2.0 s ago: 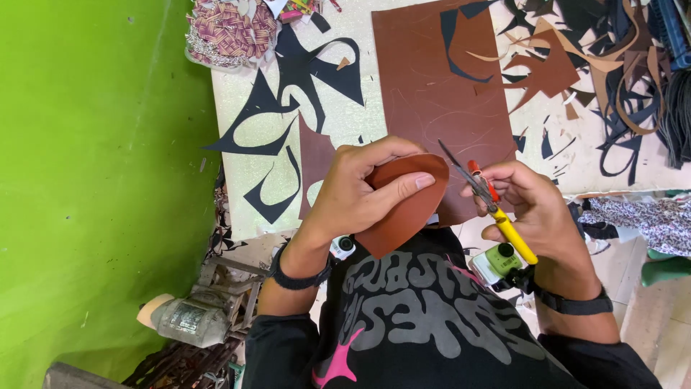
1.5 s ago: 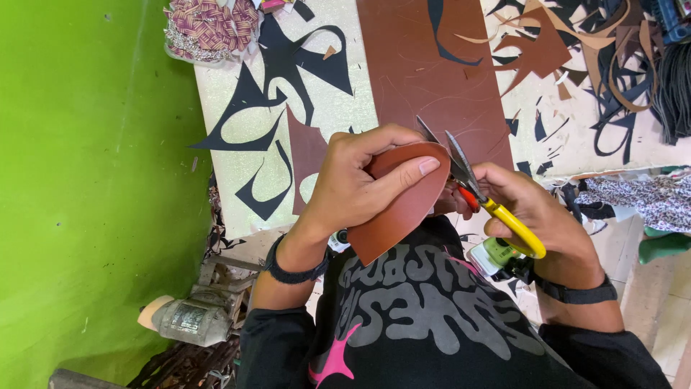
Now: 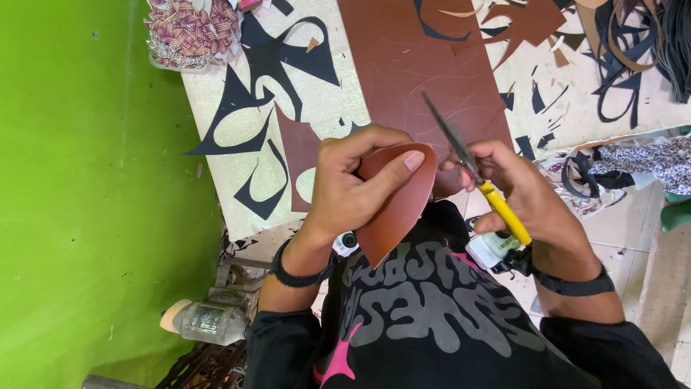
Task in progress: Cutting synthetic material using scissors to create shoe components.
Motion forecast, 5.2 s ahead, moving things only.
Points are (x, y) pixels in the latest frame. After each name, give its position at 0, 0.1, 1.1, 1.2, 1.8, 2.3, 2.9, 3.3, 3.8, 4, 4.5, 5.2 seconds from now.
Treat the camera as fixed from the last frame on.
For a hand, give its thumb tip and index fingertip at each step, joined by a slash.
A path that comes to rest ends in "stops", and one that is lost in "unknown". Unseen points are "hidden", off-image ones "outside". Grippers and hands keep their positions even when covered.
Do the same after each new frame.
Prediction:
scissors with red and yellow handles: (477, 176) (476, 180) (474, 181) (473, 180) (472, 178) (495, 184) (466, 175) (452, 170) (447, 170) (449, 168) (452, 163) (451, 157)
brown oval synthetic leather piece: (399, 200) (401, 197) (413, 191) (413, 193) (409, 193) (408, 179) (395, 160) (387, 157) (382, 161) (378, 161) (375, 158) (393, 160)
left hand: (416, 158)/(414, 150) (415, 159)/(414, 149) (421, 182)/(413, 172) (421, 179)/(414, 171) (418, 175)/(413, 165) (414, 167)/(406, 157) (384, 143)/(381, 129) (388, 156)/(378, 136) (396, 162)/(389, 146) (401, 163)/(397, 147) (392, 164)/(399, 142) (398, 150)/(392, 131)
right hand: (478, 235)/(456, 164) (473, 237)/(463, 159) (461, 239)/(506, 152) (460, 239)/(507, 152) (474, 221)/(516, 160) (480, 217)/(505, 166) (450, 235)/(474, 150) (432, 223)/(474, 142) (426, 222)/(480, 144) (425, 217)/(483, 142) (429, 209)/(488, 133) (431, 212)/(481, 140)

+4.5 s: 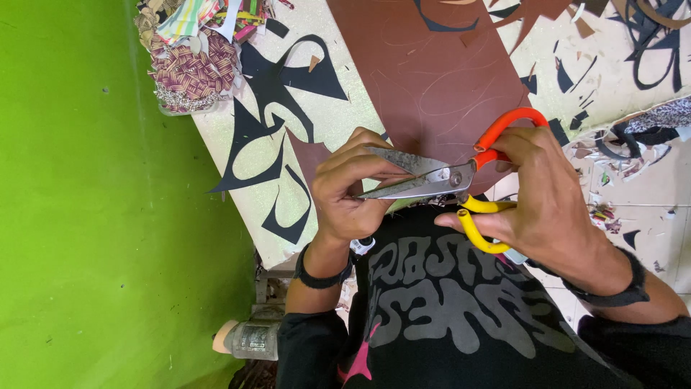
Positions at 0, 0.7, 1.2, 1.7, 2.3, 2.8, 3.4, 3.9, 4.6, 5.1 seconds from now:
scissors with red and yellow handles: (460, 177) (458, 168) (469, 162) (461, 169) (451, 179) (480, 184) (575, 173) (657, 124) (690, 64) (642, 116)
brown oval synthetic leather piece: (378, 184) (396, 185) (390, 177) (395, 186) (391, 200) (387, 187) (416, 164) (533, 149) (551, 95) (501, 102)
left hand: (396, 185)/(400, 167) (400, 173)/(391, 156) (399, 158)/(394, 144) (408, 177)/(401, 162) (394, 186)/(386, 171) (376, 165)/(372, 155) (366, 133)/(355, 107) (482, 114)/(462, 92) (604, 134)/(595, 122) (565, 121)/(543, 100)
right hand: (441, 226)/(494, 144) (444, 227)/(488, 149) (459, 225)/(473, 136) (447, 226)/(490, 141) (439, 234)/(485, 156) (466, 222)/(475, 172) (576, 232)/(549, 161) (644, 177)/(626, 119) (633, 116)/(662, 88) (629, 159)/(597, 101)

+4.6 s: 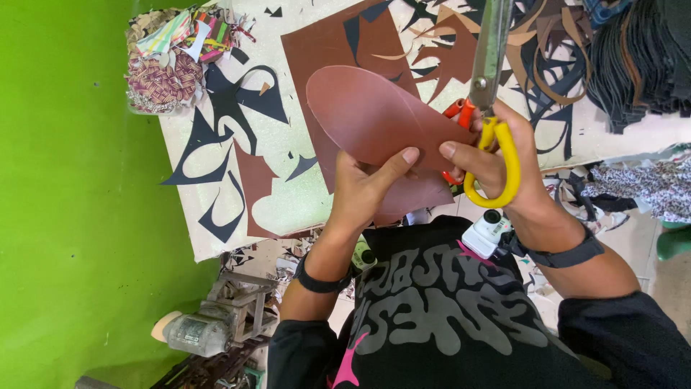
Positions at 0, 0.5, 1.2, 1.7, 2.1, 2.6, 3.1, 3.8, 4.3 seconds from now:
scissors with red and yellow handles: (485, 106) (469, 147) (447, 167) (442, 161) (439, 163) (441, 167) (438, 169) (428, 172) (427, 173)
brown oval synthetic leather piece: (378, 119) (311, 116) (335, 72) (337, 64) (343, 76) (342, 80) (334, 85) (328, 95) (330, 94)
left hand: (412, 154)/(411, 145) (364, 137)/(350, 119) (381, 130)/(335, 95) (387, 127)/(338, 89) (387, 127)/(365, 112) (385, 130)/(363, 111) (369, 126)/(356, 106) (365, 135)/(362, 128) (367, 137)/(366, 129)
right hand: (448, 144)/(471, 123) (453, 182)/(443, 132) (447, 199)/(429, 165) (443, 198)/(428, 168) (451, 198)/(430, 175) (453, 201)/(445, 178) (442, 207)/(435, 180) (438, 209)/(421, 183) (438, 210)/(416, 185)

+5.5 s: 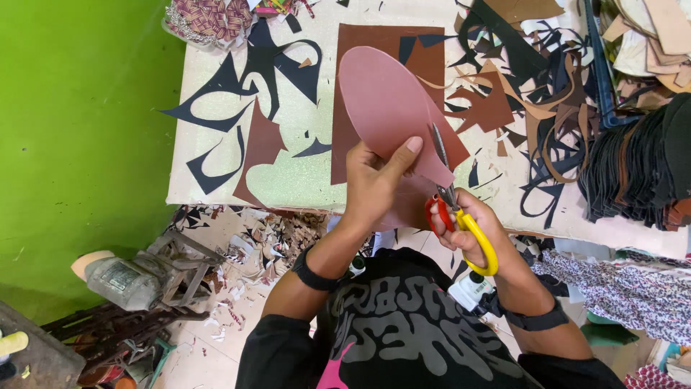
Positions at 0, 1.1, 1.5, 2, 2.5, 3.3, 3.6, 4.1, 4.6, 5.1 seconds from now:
scissors with red and yellow handles: (453, 200) (451, 201) (451, 204) (459, 204) (461, 204) (471, 204) (468, 202) stops
brown oval synthetic leather piece: (391, 108) (387, 123) (387, 121) (396, 134) (396, 134) (410, 140) (408, 142) (412, 146) stops
left hand: (415, 143)/(416, 145) (419, 157)/(419, 159) (415, 150)/(417, 146) (426, 155)/(426, 153) (428, 157)/(428, 154) (441, 162)/(444, 165) (439, 164)/(441, 163) (440, 169)/(441, 166) stops
right hand: (458, 240)/(436, 209) (458, 234)/(426, 196) (446, 238)/(429, 195) (463, 231)/(428, 198) (469, 234)/(432, 200) (484, 237)/(434, 197) (484, 236)/(439, 198) (480, 235)/(440, 198) (481, 235)/(442, 191) (482, 236)/(441, 189)

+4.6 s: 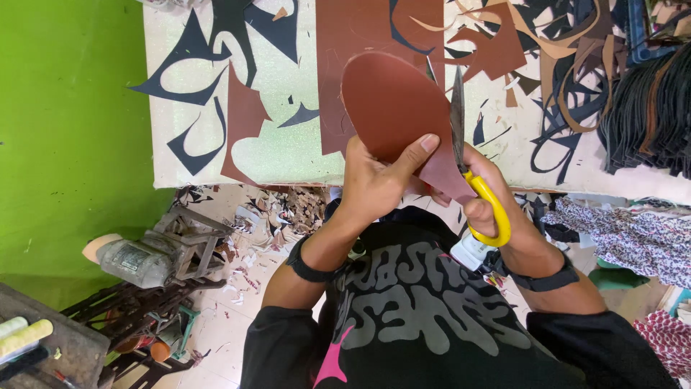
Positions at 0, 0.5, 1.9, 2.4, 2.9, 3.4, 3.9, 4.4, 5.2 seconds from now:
scissors with red and yellow handles: (463, 165) (460, 167) (440, 169) (426, 166) (382, 146) (324, 127) (325, 127) (308, 124) (318, 119)
brown oval synthetic leather piece: (398, 113) (398, 117) (376, 115) (363, 118) (317, 101) (269, 88) (253, 82) (256, 88) (256, 90)
left hand: (429, 142)/(430, 135) (428, 144)/(426, 134) (400, 123)/(400, 117) (385, 121)/(387, 114) (333, 105)/(338, 102) (279, 90)/(288, 89) (261, 85)/(273, 89) (264, 95)/(272, 94) (266, 100)/(276, 94)
right hand: (475, 213)/(434, 158) (477, 213)/(434, 155) (444, 217)/(422, 161) (434, 206)/(403, 147) (378, 183)/(371, 139) (311, 161)/(323, 118) (316, 163)/(327, 140) (293, 165)/(306, 116) (307, 161)/(317, 118)

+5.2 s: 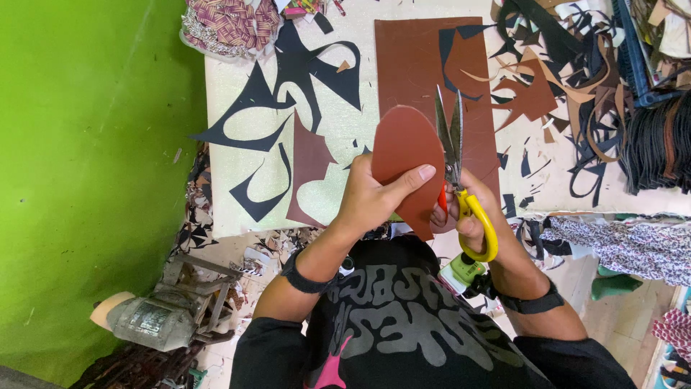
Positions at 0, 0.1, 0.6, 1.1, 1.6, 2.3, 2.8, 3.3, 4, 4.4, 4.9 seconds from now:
scissors with red and yellow handles: (457, 184) (461, 185) (460, 191) (466, 202) (465, 207) (463, 203) (494, 203) (486, 208) (477, 210) (470, 208) (466, 199)
brown oval synthetic leather piece: (409, 160) (401, 154) (393, 159) (389, 174) (390, 178) (388, 172) (420, 174) (420, 178) (406, 175) (399, 176) (394, 173)
left hand: (427, 171)/(426, 164) (423, 165)/(419, 156) (423, 171)/(424, 162) (424, 192)/(418, 181) (427, 198)/(421, 186) (422, 190)/(423, 171) (435, 169)/(433, 162) (433, 167)/(431, 162) (428, 184)/(429, 176) (425, 189)/(423, 181) (418, 186)/(418, 175)
right hand: (473, 229)/(434, 177) (472, 232)/(441, 182) (434, 243)/(472, 172) (433, 259)/(497, 173) (431, 261)/(499, 186) (429, 254)/(501, 194) (478, 256)/(474, 201) (470, 248)/(476, 212) (444, 246)/(508, 191) (435, 253)/(502, 192) (428, 239)/(500, 179)

